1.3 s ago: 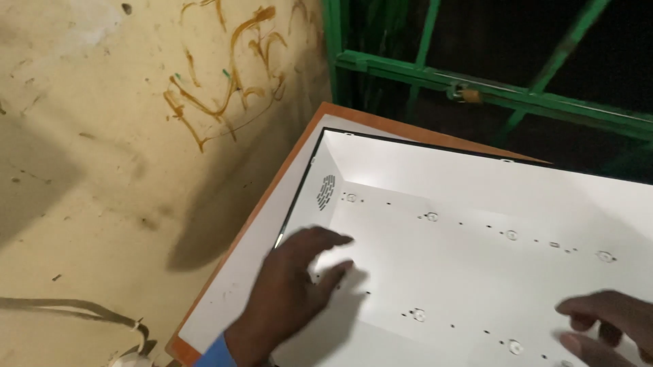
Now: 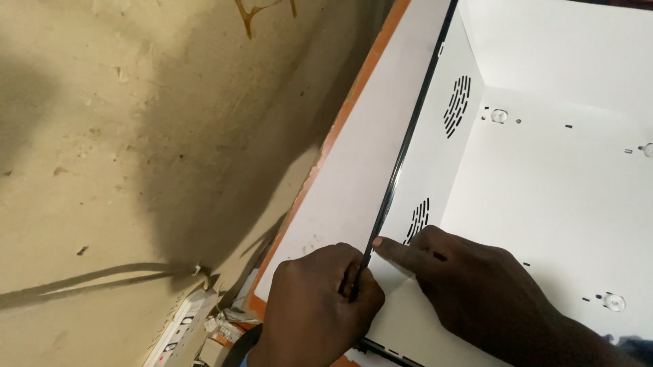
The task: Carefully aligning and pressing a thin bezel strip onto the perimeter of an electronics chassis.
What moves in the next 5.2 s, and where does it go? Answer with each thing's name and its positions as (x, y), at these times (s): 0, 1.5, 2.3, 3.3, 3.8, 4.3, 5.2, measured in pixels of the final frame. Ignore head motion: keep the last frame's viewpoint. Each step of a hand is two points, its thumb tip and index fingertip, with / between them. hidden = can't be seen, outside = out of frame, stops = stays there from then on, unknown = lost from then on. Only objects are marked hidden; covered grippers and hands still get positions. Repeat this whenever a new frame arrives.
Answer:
thin black bezel strip: (393, 183) (403, 184) (400, 178) (422, 118) (443, 62) outside outside
left hand: (359, 277)/(339, 295) (367, 265)/(349, 283) (364, 257)/(359, 278) (365, 243)/(356, 255) unknown
right hand: (437, 271)/(383, 245) (438, 270)/(382, 248) (443, 265)/(383, 228) (431, 226)/(404, 184) (466, 80)/(448, 39) outside outside

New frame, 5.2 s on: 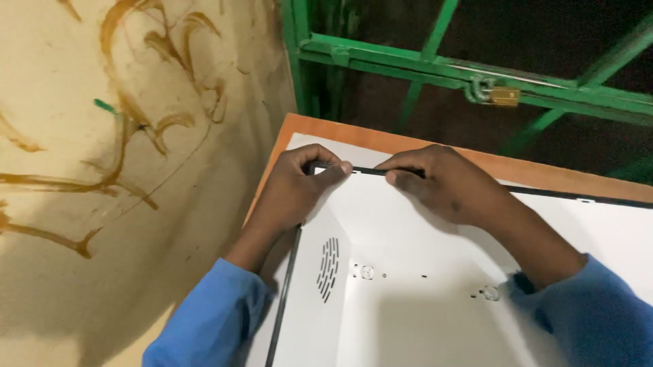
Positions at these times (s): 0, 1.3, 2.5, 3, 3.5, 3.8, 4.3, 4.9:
thin black bezel strip: (369, 171) (529, 196) outside outside outside outside outside outside
left hand: (346, 173)/(346, 171) (460, 174)/(463, 156) outside outside outside outside outside outside
right hand: (389, 170)/(374, 177) (591, 209)/(572, 205) outside outside outside outside outside outside

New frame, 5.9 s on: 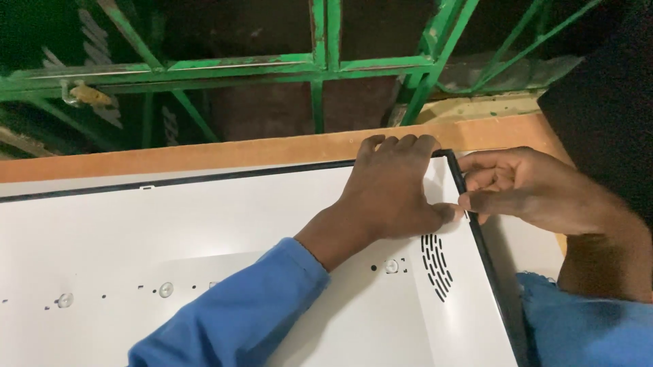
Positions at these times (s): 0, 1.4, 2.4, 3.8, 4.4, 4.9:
thin black bezel strip: (456, 173) (461, 175) (464, 177) (465, 178) (465, 188) (451, 191)
left hand: (458, 212)/(430, 163) (449, 239)/(470, 209) (435, 247)/(469, 217) (440, 251)/(458, 218) (427, 261)/(455, 215) (418, 263)/(434, 219)
right hand: (460, 202)/(443, 184) (479, 187)/(458, 173) (479, 190)/(458, 177) (469, 209)/(456, 184) (481, 224)/(471, 194) (457, 204)/(466, 210)

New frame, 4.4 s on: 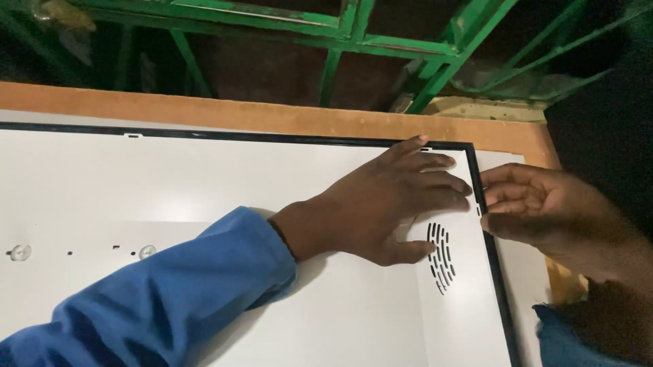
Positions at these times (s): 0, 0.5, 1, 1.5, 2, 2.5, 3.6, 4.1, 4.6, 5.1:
thin black bezel strip: (476, 183) (460, 184) (457, 188) (456, 190) (461, 186) (461, 187) (470, 185) stops
left hand: (434, 250)/(467, 209) (422, 252)/(443, 209) (421, 251)/(454, 216) (422, 249)/(462, 213) (423, 258)/(459, 215) (431, 278)/(465, 218) (447, 283)/(470, 204) (442, 288)/(470, 212) (439, 289)/(465, 220) (440, 300)/(467, 227)
right hand: (483, 221)/(474, 190) (459, 198)/(466, 205) (463, 202)/(464, 209) (465, 200)/(462, 211) (465, 197)/(467, 207) (471, 201)/(468, 209) (480, 214)/(471, 193) (480, 211)/(471, 192) (473, 206)/(474, 201) (478, 214)/(472, 195)

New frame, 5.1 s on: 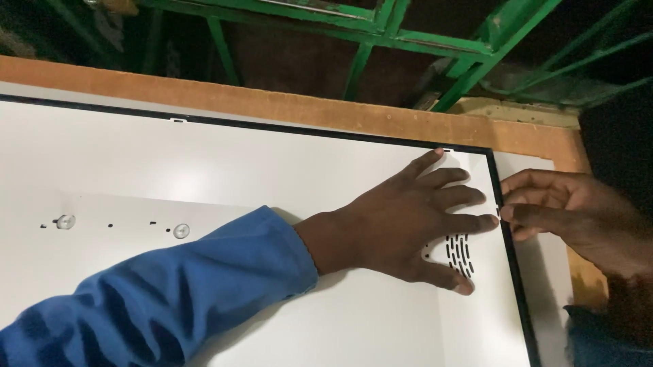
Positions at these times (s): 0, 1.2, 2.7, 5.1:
thin black bezel strip: (497, 186) (525, 328) (520, 339) outside
left hand: (463, 295)/(494, 226) (483, 347)/(502, 254) outside outside
right hand: (503, 215)/(498, 196) outside outside outside

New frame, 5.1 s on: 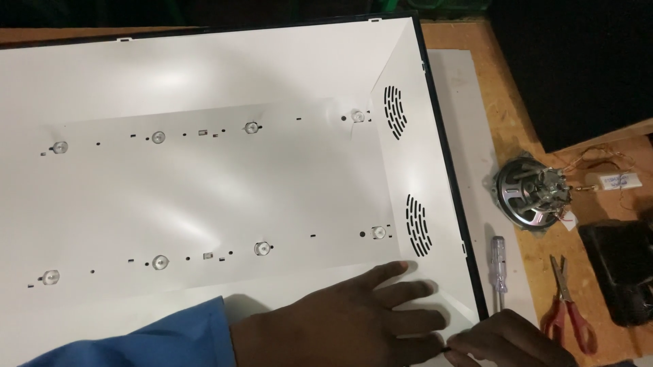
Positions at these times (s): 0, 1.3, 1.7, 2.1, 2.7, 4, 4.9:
thin black bezel strip: (454, 194) (449, 173) (452, 172) (452, 178) (453, 184) outside outside
left hand: (421, 358)/(439, 343) (415, 361)/(430, 341) outside/(434, 345) outside/(422, 351) (448, 358)/(457, 266) outside outside
right hand: (564, 337)/outside (469, 246)/(471, 252) (466, 238)/(478, 271) (460, 244)/(468, 257) (475, 253)/(474, 251) (332, 348)/(324, 321) outside

